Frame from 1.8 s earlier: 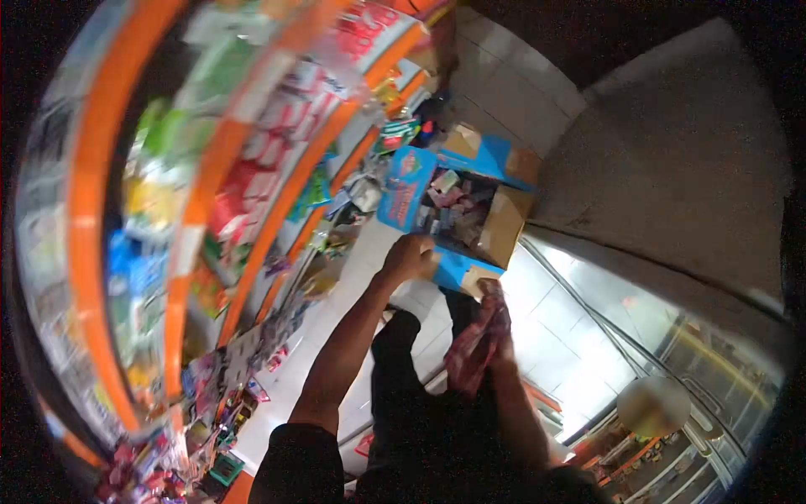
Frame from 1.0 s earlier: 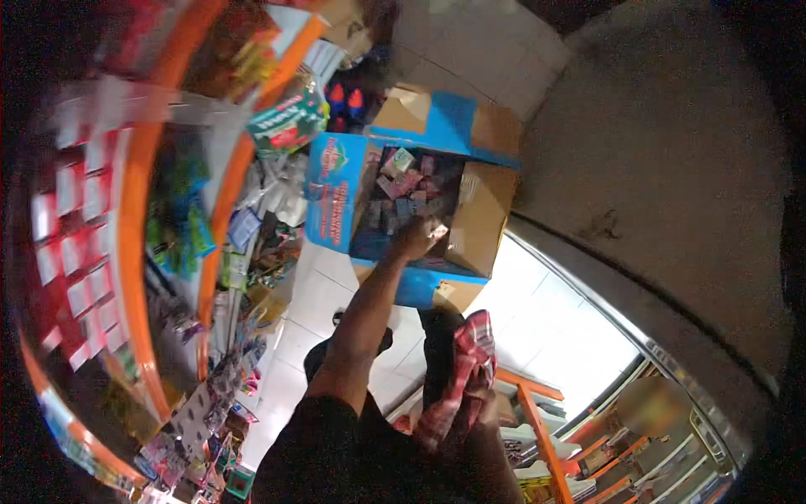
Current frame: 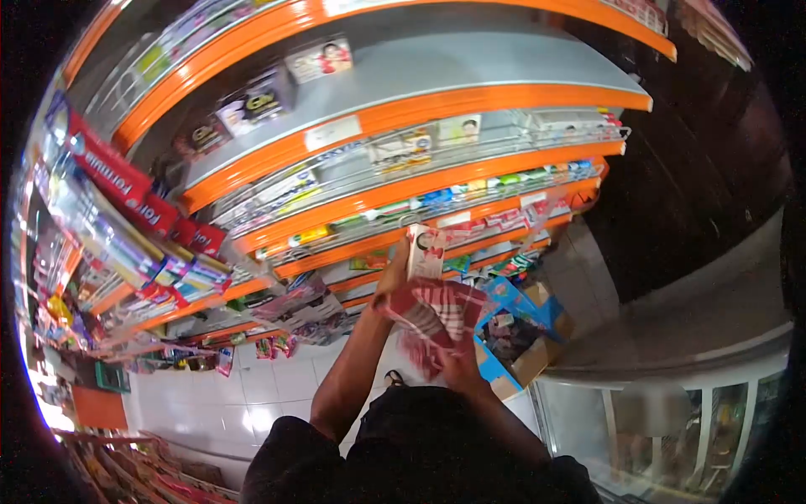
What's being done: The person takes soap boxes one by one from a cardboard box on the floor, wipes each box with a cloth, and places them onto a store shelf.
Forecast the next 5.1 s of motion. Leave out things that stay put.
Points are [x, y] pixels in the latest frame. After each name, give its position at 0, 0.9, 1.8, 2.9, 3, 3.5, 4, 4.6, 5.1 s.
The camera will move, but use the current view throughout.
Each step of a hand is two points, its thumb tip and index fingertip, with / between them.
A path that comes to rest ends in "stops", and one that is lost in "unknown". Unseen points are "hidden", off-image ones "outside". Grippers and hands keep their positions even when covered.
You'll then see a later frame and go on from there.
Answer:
red plaid cloth: [436, 320] [479, 291] [382, 305] [429, 215] [344, 265] [395, 250] [375, 284] [384, 289] [419, 253]
white and pink Giv soap box: [426, 253] [387, 284] [358, 254] [374, 271] [374, 272] [373, 277] [374, 299] [376, 288] [378, 281]
left hand: [402, 244]/[431, 248] [397, 305]/[385, 268] [358, 272]/[364, 261] [390, 285]/[372, 248] [377, 278]/[362, 242] [390, 286]/[379, 257] [396, 315]/[385, 278] [412, 313]/[405, 283] [395, 290]/[376, 272]
right hand: [441, 339]/[441, 322] [487, 304]/[482, 287] [394, 347]/[388, 324] [422, 281]/[411, 248] [395, 288]/[373, 245] [417, 292]/[401, 249] [408, 302]/[397, 271] [410, 305]/[402, 270] [431, 289]/[421, 265]

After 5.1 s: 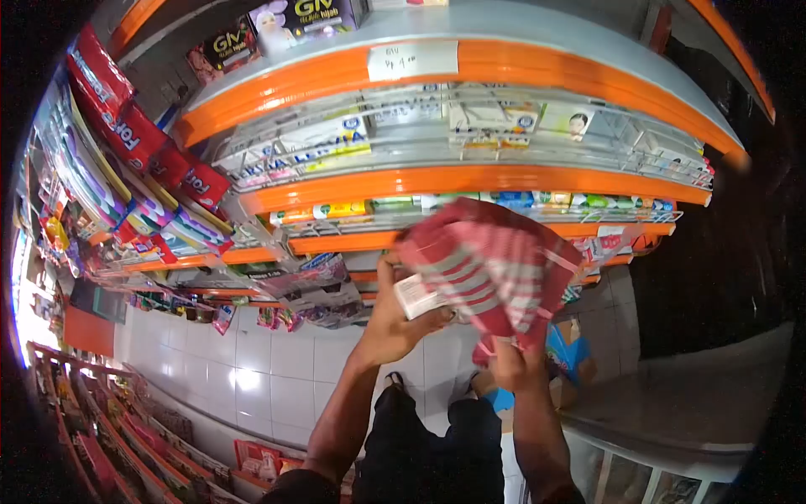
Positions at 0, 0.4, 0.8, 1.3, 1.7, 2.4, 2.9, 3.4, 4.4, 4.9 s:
red plaid cloth: [491, 271] [443, 304] [528, 345] [549, 368] [657, 317] [646, 280] [620, 332] [605, 372] [498, 443] [500, 457]
white and pink Giv soap box: [422, 294] [437, 303] [455, 315] [575, 307] [602, 295] outside outside outside hidden hidden
left hand: [442, 311]/[422, 280] [407, 320]/[399, 284] [434, 297]/[428, 254] [536, 387]/[566, 218] [612, 364]/[608, 253] outside outside outside [522, 379]/[525, 376] [517, 395]/[519, 390]
right hand: [494, 323]/[490, 288] [466, 332]/[470, 297] [566, 325]/[546, 311] [580, 363]/[570, 344] [599, 371]/[625, 307] [631, 299]/[642, 257] [616, 335]/[625, 318] [606, 366]/[611, 365] [497, 458]/[496, 448] [490, 464]/[489, 459]

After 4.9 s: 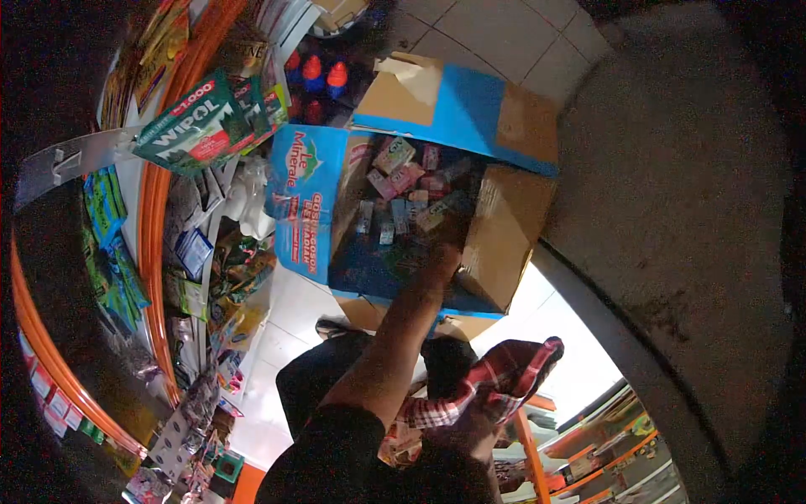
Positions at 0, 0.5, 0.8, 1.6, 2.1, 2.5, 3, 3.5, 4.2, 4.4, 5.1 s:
red plaid cloth: [497, 378] [467, 391] [435, 482] hidden hidden hidden hidden hidden hidden hidden hidden
white and pink Giv soap box: hidden [390, 235] [214, 500] hidden hidden hidden hidden hidden hidden hidden hidden
left hand: [457, 230]/[454, 217] [390, 236]/[391, 216] outside/[200, 478] unknown
right hand: [488, 411]/[484, 393] [473, 406]/[468, 396] [447, 498]/[432, 486] unknown

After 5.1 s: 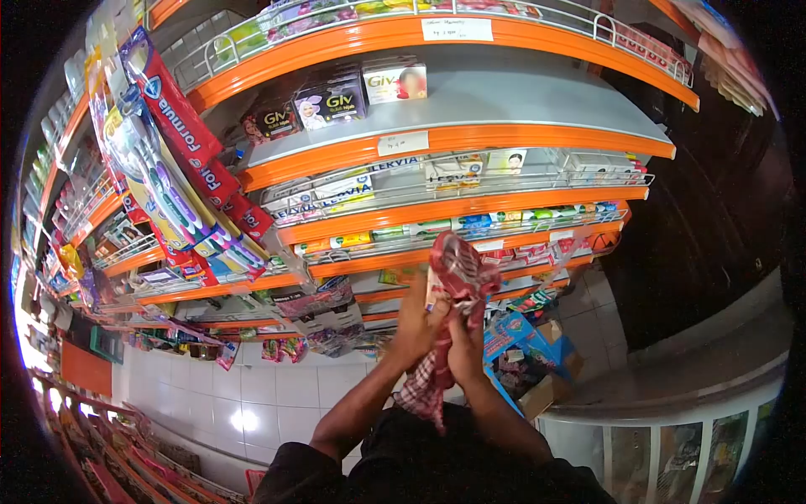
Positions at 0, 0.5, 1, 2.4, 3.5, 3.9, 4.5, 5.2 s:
red plaid cloth: [453, 302] [468, 257] [482, 289] [492, 258] [519, 287] [528, 328] [529, 333] [530, 336]
white and pink Giv soap box: [436, 290] [427, 286] [400, 269] [398, 256] [391, 121] [403, 95] [402, 96] [399, 90]
left hand: [438, 293]/[433, 274] [385, 262]/[435, 256] [373, 252]/[415, 250] [409, 269]/[391, 248] [403, 142]/[378, 106] [408, 105]/[390, 76] [395, 102]/[396, 76] [392, 96]/[390, 73]
right hand: [452, 311]/[453, 289] [466, 287]/[467, 258] [494, 279]/[492, 273] [500, 262]/[496, 251] [521, 296]/[524, 285] [534, 330]/[531, 329] [538, 335]/[532, 337] [538, 341]/[537, 336]

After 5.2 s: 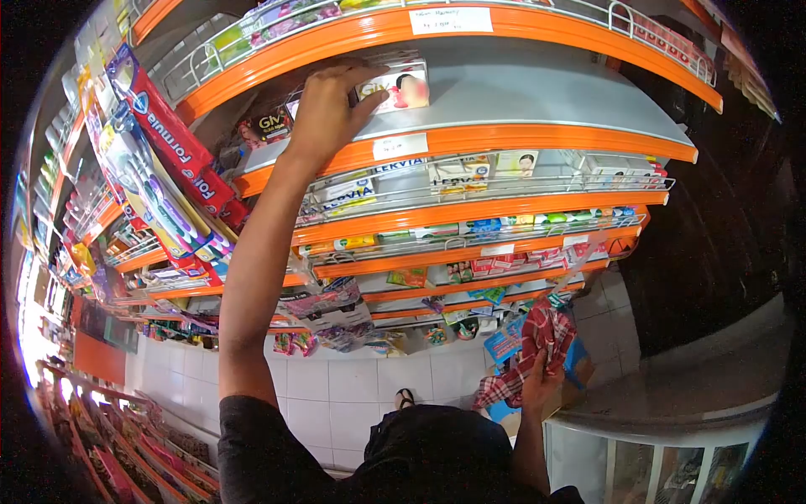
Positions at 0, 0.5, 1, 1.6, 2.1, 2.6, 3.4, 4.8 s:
red plaid cloth: [536, 348] [536, 351] [542, 357] [550, 436] [506, 448] [557, 402] [550, 407] [524, 297]
white and pink Giv soap box: [393, 89] [407, 81] [405, 81] hidden hidden hidden hidden [390, 91]
left hand: [386, 96]/[383, 71] [431, 89]/[430, 62] [428, 91]/[421, 63] [537, 339]/[543, 334] [533, 406]/[535, 398] [538, 426]/[543, 422] [537, 404]/[541, 395] [376, 275]/[427, 266]
right hand: [544, 353]/[544, 348] [542, 353]/[550, 352] [552, 362]/[554, 358] [557, 436]/[550, 427] [504, 451]/[503, 450] [554, 409]/[557, 406] [552, 412]/[558, 412] [554, 298]/[558, 285]

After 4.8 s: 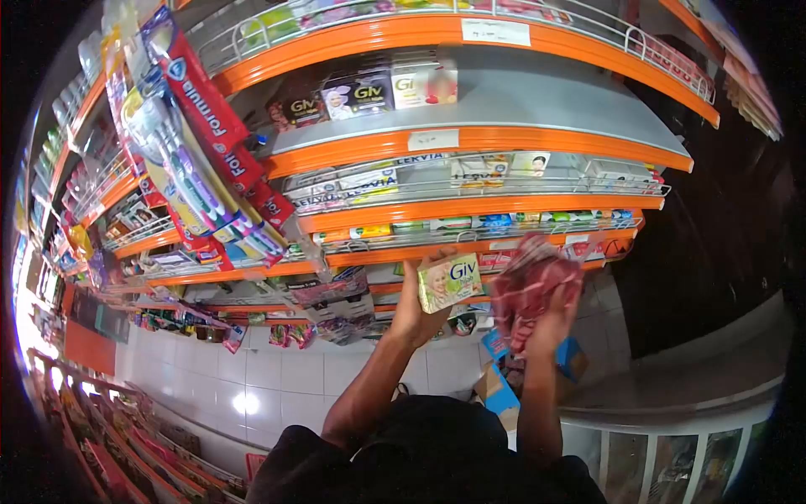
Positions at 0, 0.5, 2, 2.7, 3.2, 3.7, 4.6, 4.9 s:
red plaid cloth: [534, 287] [442, 276] [460, 263] [463, 261] [546, 256] [519, 268] [531, 258] [465, 257]
yellow-green Giv soap box: [450, 281] hidden [442, 298] [448, 283] [454, 257] [476, 285] [449, 273] [430, 271]
left hand: [403, 259]/[451, 252] [443, 273]/[460, 255] [442, 323]/[455, 269] [435, 247]/[458, 240] [452, 255]/[464, 251] [483, 291]/[480, 257] [445, 282]/[429, 245] [451, 271]/[445, 250]
right hand: [562, 288]/[564, 277] [455, 310]/[461, 288] [470, 288]/[485, 261] [464, 264]/[472, 241] [582, 232]/[566, 237] [555, 219]/[543, 220] [563, 240]/[559, 238] [461, 296]/[478, 274]

